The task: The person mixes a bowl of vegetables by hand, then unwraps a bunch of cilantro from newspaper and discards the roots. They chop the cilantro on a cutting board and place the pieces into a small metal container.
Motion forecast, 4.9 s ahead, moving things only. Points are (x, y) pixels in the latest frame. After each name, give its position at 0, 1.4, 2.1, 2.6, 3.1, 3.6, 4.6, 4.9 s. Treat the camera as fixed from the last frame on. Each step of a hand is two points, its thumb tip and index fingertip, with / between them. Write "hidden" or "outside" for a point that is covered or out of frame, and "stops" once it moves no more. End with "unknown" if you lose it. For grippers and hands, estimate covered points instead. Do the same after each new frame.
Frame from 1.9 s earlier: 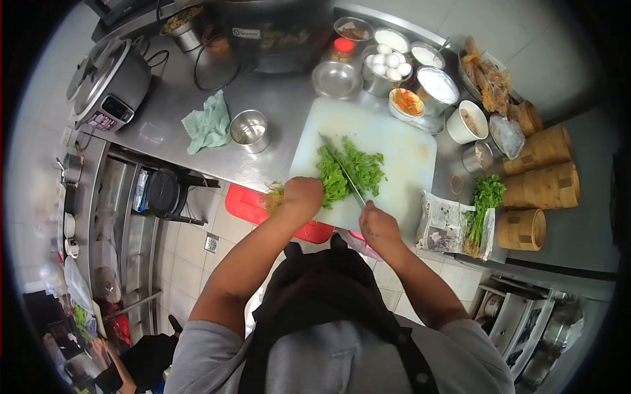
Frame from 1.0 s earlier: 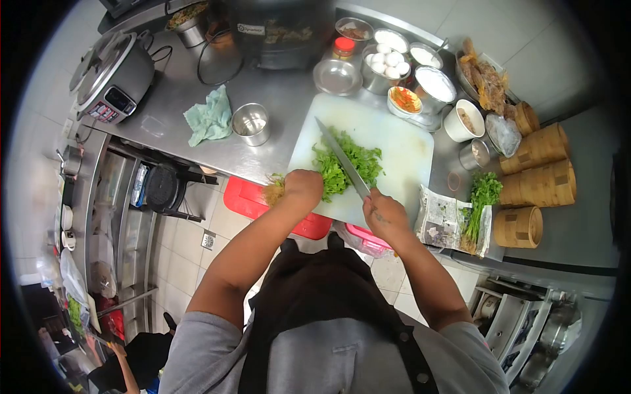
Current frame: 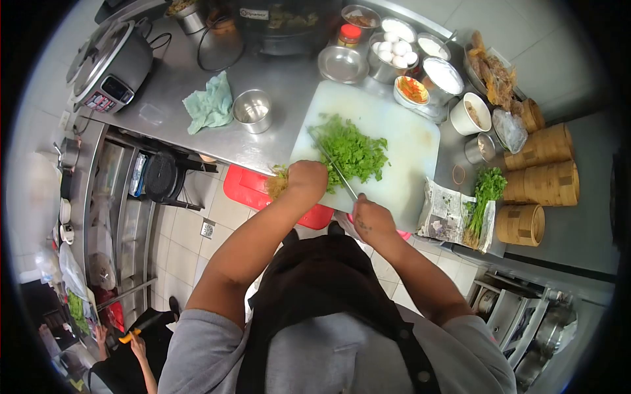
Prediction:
chef's knife with orange handle: (343, 180) (337, 188) (352, 179) (354, 178) (341, 190) (338, 189) (398, 151) (399, 163)
cilantro bunch with roots: (308, 176) (299, 182) (307, 174) (313, 175) (309, 180) (309, 181) (299, 183) (279, 186)
left hand: (315, 175)/(313, 175) (312, 180)/(310, 178) (319, 180)/(308, 164) (328, 187)/(304, 159) (318, 186)/(302, 169) (312, 183)/(303, 170) (301, 188)/(295, 176) (288, 186)/(290, 178)
right hand: (359, 205)/(364, 204) (362, 216)/(367, 215) (371, 199)/(373, 198) (374, 200)/(377, 198) (378, 222)/(381, 219) (366, 213)/(368, 212) (390, 188)/(403, 174) (333, 215)/(342, 201)

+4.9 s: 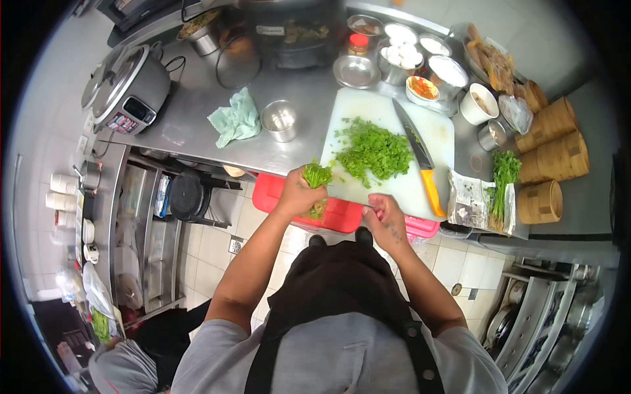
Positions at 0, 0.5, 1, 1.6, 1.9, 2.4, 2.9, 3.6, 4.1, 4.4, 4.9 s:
cilantro bunch with roots: (315, 185) (424, 234) (458, 250) hidden hidden hidden hidden hidden hidden hidden hidden
left hand: (324, 184)/(325, 177) (433, 240)/(437, 230) (461, 237)/(459, 239) (473, 244)/(457, 238) (422, 231)/(417, 234) (345, 166)/(341, 156) (340, 161)/(341, 149) (358, 172)/(352, 144) (357, 173)/(359, 151) (360, 169)/(357, 151) (343, 157)/(343, 149)
right hand: (368, 208)/(374, 195) (409, 253)/(408, 253) (463, 301)/(458, 302) (453, 268)/(462, 259) (461, 266)/(461, 266) (364, 154)/(362, 148) (365, 160)/(366, 159) (374, 172)/(373, 173) (375, 180)/(374, 180) (383, 182)/(382, 182) (457, 237)/(454, 235)

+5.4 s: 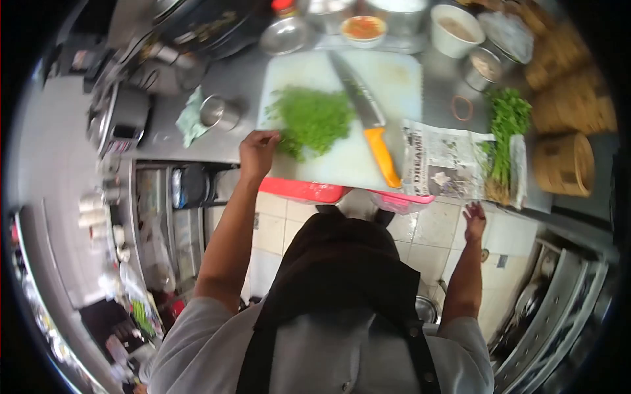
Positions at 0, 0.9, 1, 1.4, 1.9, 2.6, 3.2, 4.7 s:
pile of chopped cilantro: (311, 120) (311, 120) (311, 120) (311, 120) (311, 120) (311, 120) (311, 120) (293, 86)
small metal cup: (219, 112) (219, 112) (219, 112) (219, 112) (219, 112) (219, 112) (219, 112) (242, 95)
left hand: (276, 134)/(275, 131) (265, 129)/(264, 127) (256, 127)/(255, 125) (260, 155)/(259, 147) (260, 148)/(260, 125) (241, 196)/(264, 200) (154, 241)/(154, 225) (219, 102)/(216, 103)
right hand: (472, 206)/(474, 199) (304, 181)/(314, 172) (292, 168)/(304, 159) (286, 133)/(270, 136) (352, 193)/(345, 203) (318, 229)/(317, 220) (170, 217)/(188, 218) (283, 62)/(281, 52)

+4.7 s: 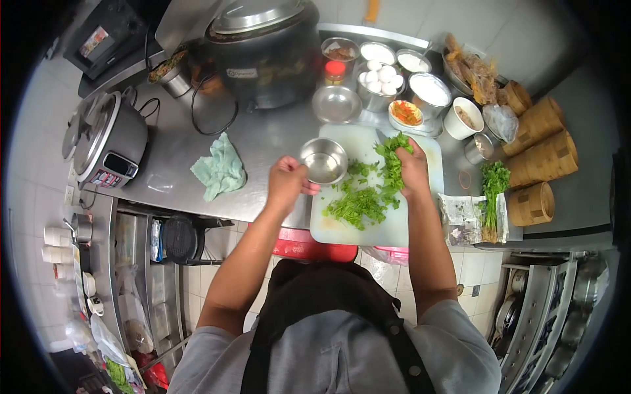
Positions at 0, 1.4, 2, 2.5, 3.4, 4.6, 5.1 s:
pile of chopped cilantro: (390, 167) (293, 156) (266, 172) (266, 172) (266, 172) (274, 181) (273, 174)
small metal cup: (322, 162) (293, 156) (266, 172) (266, 171) (266, 171) (274, 180) (273, 175)
left hand: (304, 165)/(299, 164) (280, 164)/(275, 165) (254, 180)/(251, 184) (346, 212)/(345, 197) (315, 180)/(317, 168) (263, 183)/(257, 179) (295, 181)/(291, 168)
right hand: (394, 146)/(390, 136) (364, 171)/(365, 168) (349, 212)/(351, 198) (370, 208)/(375, 185) (353, 205)/(350, 183) (276, 174)/(268, 166) (393, 198)/(399, 190)

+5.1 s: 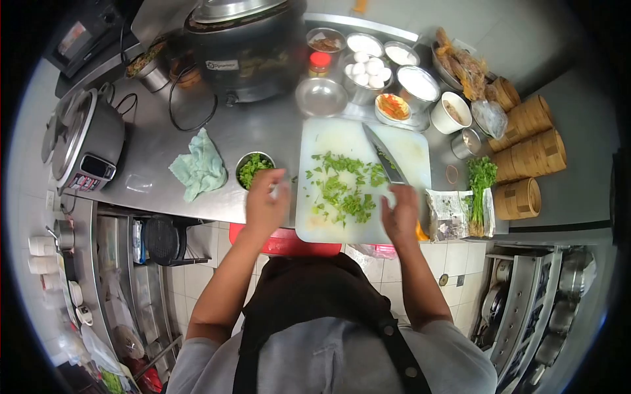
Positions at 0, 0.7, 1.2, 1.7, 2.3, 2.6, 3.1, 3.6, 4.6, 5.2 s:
chef's knife with orange handle: (395, 174) (394, 209) (412, 213) (392, 195) (384, 172) (395, 170) stops
pile of chopped cilantro: (254, 169) (254, 169) (254, 169) (254, 169) (254, 169) (254, 169) (254, 169) (265, 172) (349, 172) (285, 286)
small metal cup: (255, 170) (255, 170) (255, 170) (255, 170) (255, 170) (255, 170) (255, 170) (265, 173) (345, 172) (285, 287)
left hand: (280, 180)/(275, 167) (393, 216)/(400, 187) (340, 168)/(327, 146) (341, 190)/(342, 180) (312, 187)/(306, 164) (339, 191)/(346, 173) (230, 186)/(227, 187) (251, 181)/(247, 182) (335, 177)/(330, 181) (278, 300)/(275, 301)
right hand: (382, 196)/(388, 188) (415, 245)/(423, 232) (423, 247)/(425, 241) (408, 224)/(406, 227) (401, 202)/(407, 193) (394, 196)/(407, 176) (341, 194)/(339, 178) (372, 157)/(369, 156) (359, 153)/(351, 154) (327, 214)/(322, 208)

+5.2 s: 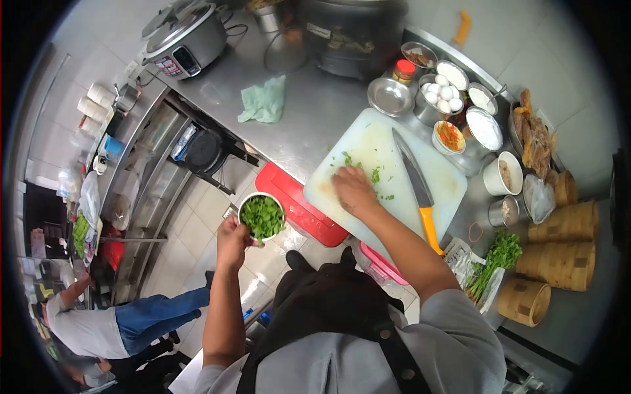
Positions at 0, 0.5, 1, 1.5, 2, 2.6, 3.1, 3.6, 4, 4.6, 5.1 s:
pile of chopped cilantro: (261, 216) (290, 242) (314, 238) (329, 234) (336, 236) (331, 234) (329, 236) (266, 199) (261, 130) (270, 117) (271, 117)
small metal cup: (261, 217) (290, 243) (314, 239) (329, 234) (337, 236) (332, 234) (328, 237) (266, 200) (266, 134) (276, 122) (277, 120)
left hand: (249, 223)/(245, 222) (276, 245)/(270, 244) (300, 238)/(294, 236) (317, 232)/(310, 231) (324, 233)/(316, 232) (318, 232)/(312, 232) (318, 236)/(314, 235) (252, 206)/(249, 206) (254, 136)/(250, 135) (266, 118)/(262, 119) (265, 117)/(264, 121)
right hand: (337, 186)/(336, 179) (358, 171)/(358, 166) (376, 181)/(379, 172) (351, 204)/(347, 195) (374, 215)/(364, 200) (364, 234)/(355, 220) (344, 237)/(340, 230) (332, 216)/(333, 208) (263, 132)/(260, 120) (272, 107)/(271, 103) (268, 119)/(271, 112)

